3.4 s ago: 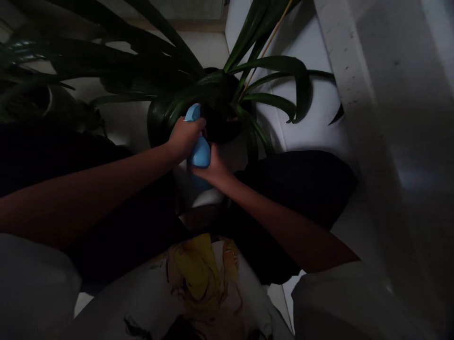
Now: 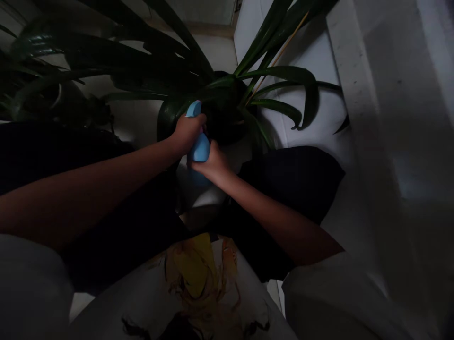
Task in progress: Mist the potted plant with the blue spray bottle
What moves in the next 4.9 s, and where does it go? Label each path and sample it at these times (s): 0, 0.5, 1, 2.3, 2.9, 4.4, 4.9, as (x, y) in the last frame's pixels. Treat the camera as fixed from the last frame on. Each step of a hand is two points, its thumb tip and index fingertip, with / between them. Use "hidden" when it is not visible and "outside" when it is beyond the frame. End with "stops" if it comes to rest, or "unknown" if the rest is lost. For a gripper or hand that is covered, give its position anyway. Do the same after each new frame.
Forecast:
blue spray bottle: (199, 146) (211, 142) (219, 159) (226, 176) (228, 176) (262, 167) (263, 169)
left hand: (206, 120)/(205, 121) (222, 113)/(218, 117) (231, 132)/(227, 129) (239, 150)/(230, 150) (237, 157)/(225, 158) (275, 132)/(272, 131) (270, 136)/(271, 140)
right hand: (189, 163)/(201, 142) (202, 143)/(216, 128) (230, 133)/(221, 135) (220, 151)/(221, 153) (219, 153)/(222, 157) (263, 142)/(263, 136) (263, 145)/(261, 140)

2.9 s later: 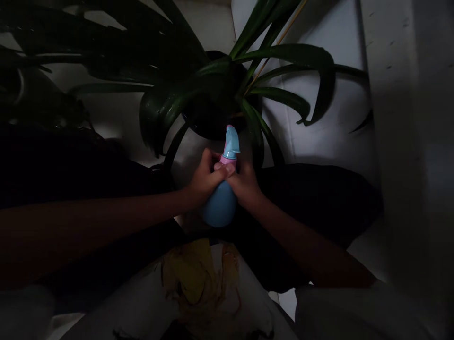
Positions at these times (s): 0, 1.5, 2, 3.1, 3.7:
blue spray bottle: (223, 186) (263, 173) (264, 177) (256, 182) (252, 183)
left hand: (233, 165)/(220, 163) (279, 134)/(275, 129) (273, 139)/(273, 141) (264, 136)/(268, 137) (256, 141)/(258, 137)
right hand: (212, 161)/(217, 162) (264, 146)/(265, 136) (264, 149)/(262, 141) (260, 136)/(261, 124) (249, 147)/(248, 131)

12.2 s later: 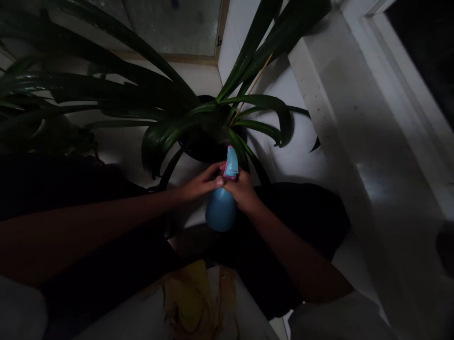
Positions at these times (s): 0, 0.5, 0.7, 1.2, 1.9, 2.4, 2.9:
blue spray bottle: (223, 195) (223, 202) (222, 203) (222, 201) (223, 203) (221, 183) (213, 171)
left hand: (227, 182)/(232, 166) (225, 188)/(230, 167) (224, 189)/(228, 175) (227, 187)/(229, 166) (226, 189)/(226, 169) (232, 183)/(229, 154) (224, 143)/(221, 146)
right hand: (214, 177)/(219, 170) (210, 180)/(214, 174) (210, 180)/(213, 176) (210, 179)/(213, 172) (212, 178)/(214, 172) (225, 161)/(223, 156) (205, 192)/(216, 161)

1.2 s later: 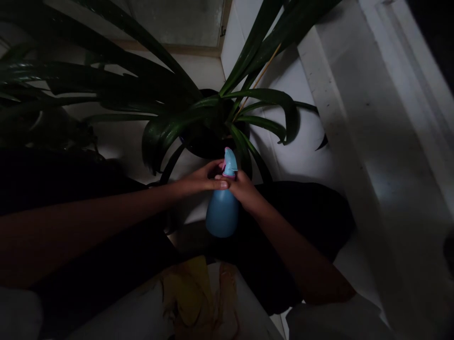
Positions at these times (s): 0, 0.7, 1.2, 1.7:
blue spray bottle: (224, 199) (225, 201) (223, 180) (215, 168)
left hand: (230, 185)/(232, 163) (229, 187)/(229, 166) (235, 181)/(231, 151) (228, 139)/(224, 142)
right hand: (212, 176)/(216, 169) (215, 176)/(217, 169) (229, 158)/(226, 153) (207, 189)/(218, 158)

